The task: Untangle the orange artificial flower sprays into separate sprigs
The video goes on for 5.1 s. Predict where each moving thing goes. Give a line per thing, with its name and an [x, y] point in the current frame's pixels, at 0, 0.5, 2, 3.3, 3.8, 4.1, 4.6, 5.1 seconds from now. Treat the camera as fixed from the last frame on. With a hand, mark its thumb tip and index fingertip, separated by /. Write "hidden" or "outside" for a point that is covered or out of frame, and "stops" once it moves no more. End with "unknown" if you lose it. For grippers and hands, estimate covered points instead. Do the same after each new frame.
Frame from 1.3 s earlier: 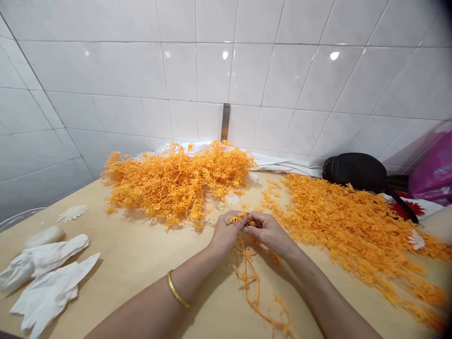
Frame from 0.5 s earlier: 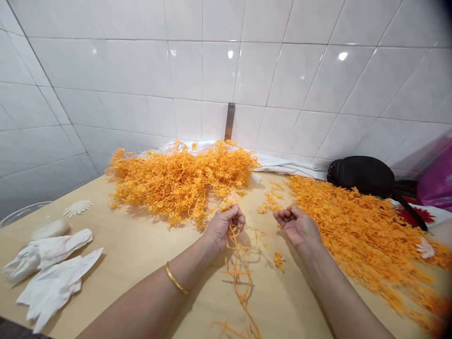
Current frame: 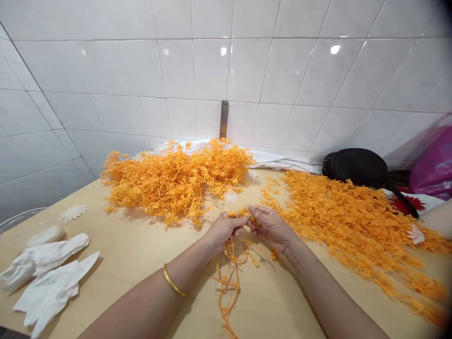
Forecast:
stripped orange flower stem: [230, 268] [234, 270] [229, 271] [328, 249] hidden hidden hidden hidden
tangled heap of orange flower sprays: [176, 180] [176, 180] [176, 180] [176, 180] [176, 180] [176, 180] [186, 174] [194, 179]
left hand: [250, 217]/[249, 225] [252, 221]/[252, 228] [265, 238]/[254, 242] [375, 175]/[370, 188] unknown
right hand: [251, 207]/[252, 215] [261, 206]/[262, 204] [241, 216]/[242, 219] [254, 215]/[256, 211] [256, 213]/[258, 212] [257, 213]/[257, 215] [248, 211]/[247, 203] [246, 215]/[246, 215]

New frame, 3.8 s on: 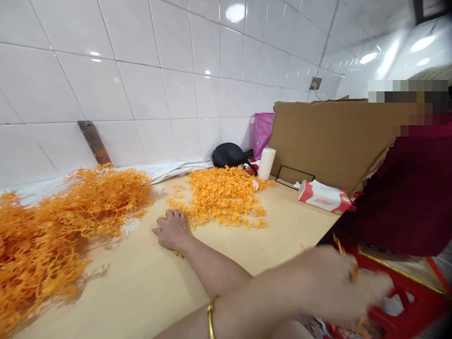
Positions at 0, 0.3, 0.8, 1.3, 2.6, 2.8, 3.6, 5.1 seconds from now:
tangled heap of orange flower sprays: [60, 226] [60, 226] outside [37, 238] outside outside outside outside
right hand: [154, 229]/[159, 225] [155, 228]/[159, 228] [140, 233]/[140, 225] [147, 236]/[150, 234] [148, 234]/[151, 230] [148, 234]/[151, 231] [60, 300]/[50, 290] [162, 274]/[166, 280]

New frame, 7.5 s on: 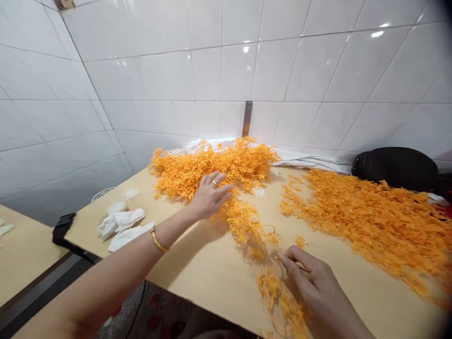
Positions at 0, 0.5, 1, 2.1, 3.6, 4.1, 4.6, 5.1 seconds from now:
orange artificial flower spray: [263, 259] [262, 252] [261, 244] [276, 232] [264, 209] [270, 219] [259, 210] [263, 211]
left hand: [226, 195]/[231, 189] [208, 188]/[206, 190] [202, 190]/[204, 189] [264, 247]/[271, 246] [248, 196]/[247, 190] [254, 201]/[252, 195] [245, 193]/[240, 192] [258, 202]/[269, 196]

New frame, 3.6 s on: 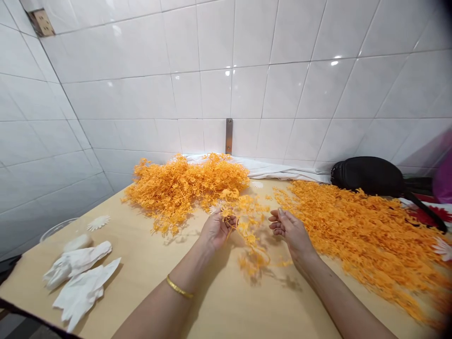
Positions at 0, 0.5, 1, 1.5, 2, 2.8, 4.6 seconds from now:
orange artificial flower spray: [247, 231] [254, 241] [243, 232] [247, 233] [239, 226] [240, 228] [244, 222]
left hand: [231, 216]/[230, 209] [238, 222]/[235, 214] [228, 213]/[222, 212] [239, 223]/[250, 217] [258, 238]/[257, 245] [251, 225]/[252, 230] [257, 236]/[258, 244]
right hand: [278, 209]/[273, 214] [279, 212]/[277, 215] [268, 243]/[262, 236] [270, 233]/[273, 237] [264, 225]/[259, 222] [277, 209]/[273, 215] [271, 215]/[272, 223]

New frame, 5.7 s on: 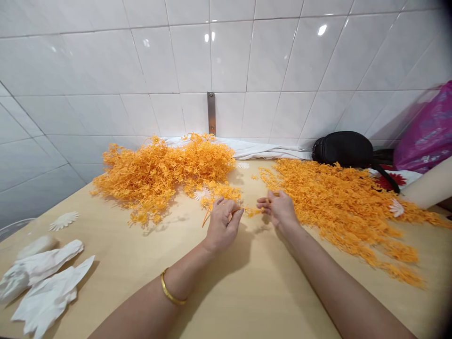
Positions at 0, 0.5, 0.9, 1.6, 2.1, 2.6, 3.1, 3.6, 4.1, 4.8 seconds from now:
orange artificial flower spray: [229, 200] [223, 197] [222, 199] [229, 202] [223, 198] [219, 199] [221, 201] [221, 196] [232, 193] [230, 194]
left hand: [241, 209]/[239, 219] [236, 205]/[235, 215] [239, 209]/[244, 207] [244, 216]/[240, 224] [238, 212]/[238, 221] [256, 225]/[251, 213] [205, 196]/[211, 210] [219, 203]/[217, 198] [236, 205]/[232, 202] [231, 200]/[230, 199]
right hand: [261, 191]/[268, 195] [249, 202]/[248, 202] [243, 208]/[249, 215] [269, 185]/[272, 195] [239, 211]/[244, 215] [286, 190]/[285, 185] [229, 220]/[231, 222] [240, 224]/[231, 227] [236, 214]/[232, 206] [251, 196]/[249, 200]

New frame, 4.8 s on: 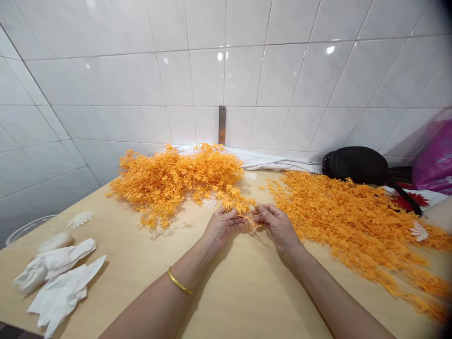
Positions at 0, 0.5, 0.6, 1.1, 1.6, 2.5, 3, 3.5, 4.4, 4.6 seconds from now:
orange artificial flower spray: [237, 203] [241, 206] [241, 205] [244, 207] [247, 209] [245, 205] [248, 208] [252, 208] [241, 207] [238, 208]
left hand: [238, 210]/[237, 208] [245, 215]/[242, 213] [244, 212]/[243, 212] [251, 228]/[250, 225] [254, 227]/[251, 223] [261, 213]/[256, 219] [252, 220]/[251, 222] [251, 215]/[252, 228] [240, 216]/[239, 217] [234, 215]/[230, 215]
right hand: [259, 207]/[256, 211] [251, 219]/[244, 214] [252, 216]/[246, 212] [252, 216]/[254, 220] unknown

